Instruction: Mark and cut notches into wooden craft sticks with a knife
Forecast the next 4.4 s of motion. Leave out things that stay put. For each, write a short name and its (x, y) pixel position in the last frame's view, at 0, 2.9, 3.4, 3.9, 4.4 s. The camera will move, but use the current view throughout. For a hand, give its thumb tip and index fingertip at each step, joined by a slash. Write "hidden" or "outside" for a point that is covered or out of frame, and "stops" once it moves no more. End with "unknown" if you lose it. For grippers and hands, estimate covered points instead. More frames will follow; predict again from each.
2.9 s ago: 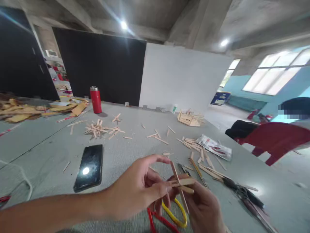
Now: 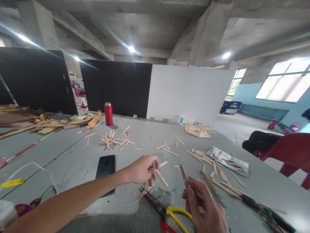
notched wooden craft stick: (160, 166) (175, 176) (173, 183) (176, 186) (175, 180)
notched wooden craft stick: (161, 177) (178, 177) (176, 181) (174, 191) (174, 189)
notched wooden craft stick: (185, 177) hidden hidden (183, 174) (188, 171)
left hand: (162, 171)/(161, 169) (178, 171)/(173, 174) (180, 177)/(173, 186) (182, 182)/(180, 194) (179, 176)/(178, 189)

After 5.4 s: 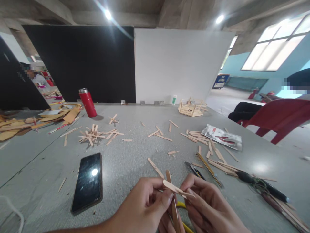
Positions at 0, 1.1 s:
notched wooden craft stick: (184, 194) (188, 209)
notched wooden craft stick: (177, 190) (176, 197)
left hand: (180, 186)/(181, 200) (186, 205)/(178, 185)
right hand: (184, 186)/(182, 200) (184, 199)/(183, 210)

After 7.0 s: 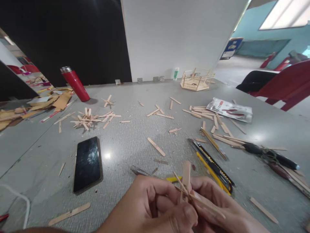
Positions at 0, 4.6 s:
notched wooden craft stick: (183, 186) (179, 173)
notched wooden craft stick: (185, 186) (187, 176)
notched wooden craft stick: (202, 203) (202, 190)
right hand: (186, 192)/(183, 202) (200, 186)/(189, 183)

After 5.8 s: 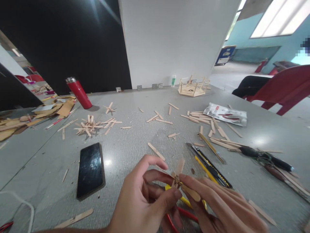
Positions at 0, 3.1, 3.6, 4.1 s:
notched wooden craft stick: (176, 181) hidden hidden (195, 195)
notched wooden craft stick: (179, 176) hidden hidden (184, 184)
notched wooden craft stick: (187, 189) hidden hidden (183, 183)

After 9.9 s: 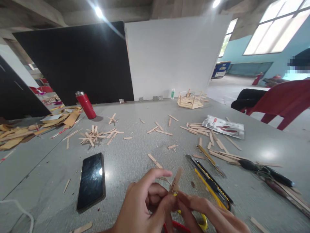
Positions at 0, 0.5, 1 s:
notched wooden craft stick: (170, 184) (175, 177) (169, 185)
left hand: (183, 191)/(172, 177) (170, 178)/(156, 158) (165, 169)/(163, 166)

